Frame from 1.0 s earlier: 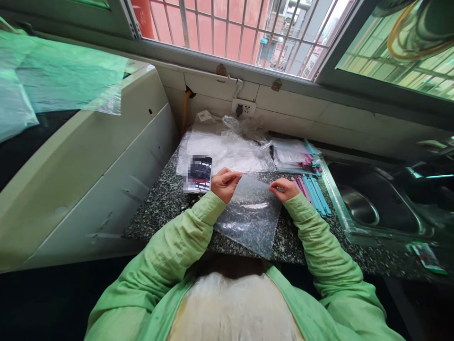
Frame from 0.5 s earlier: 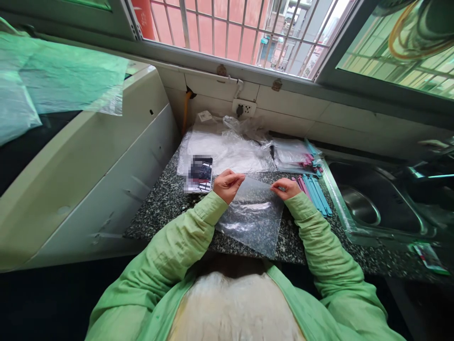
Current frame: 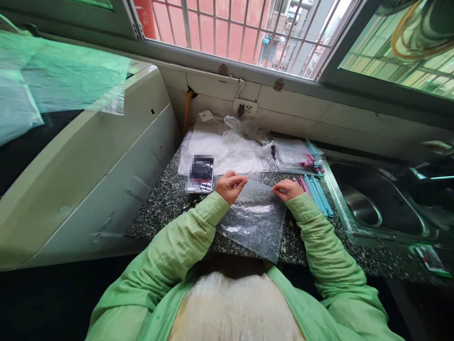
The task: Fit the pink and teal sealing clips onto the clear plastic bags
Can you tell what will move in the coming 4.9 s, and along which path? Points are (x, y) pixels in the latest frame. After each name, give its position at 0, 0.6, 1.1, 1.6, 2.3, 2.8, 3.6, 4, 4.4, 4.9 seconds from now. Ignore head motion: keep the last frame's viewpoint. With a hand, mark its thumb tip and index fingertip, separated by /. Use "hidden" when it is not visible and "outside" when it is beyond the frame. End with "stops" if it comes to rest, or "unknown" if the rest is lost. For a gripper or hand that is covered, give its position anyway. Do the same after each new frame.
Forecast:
clear plastic bag: (253, 218) (253, 222) (253, 220) (257, 217) (259, 219) (262, 215) (265, 210) (273, 199) (266, 200) (256, 205)
left hand: (247, 180)/(249, 178) (249, 182)/(252, 181) (249, 182)/(251, 180) (246, 183)/(246, 185) (250, 187)/(250, 188) (247, 187)/(248, 186) (243, 183)/(243, 186) (244, 185)/(243, 188) (243, 182)/(242, 186) (243, 179)/(241, 185)
right hand: (272, 190)/(272, 192) (263, 190)/(264, 193) (264, 188)/(264, 191) (271, 184)/(270, 187) (268, 186)/(268, 189) (273, 183)/(272, 186) (276, 181)/(275, 183) (288, 173)/(287, 175) (280, 182)/(276, 183) (265, 196)/(262, 196)

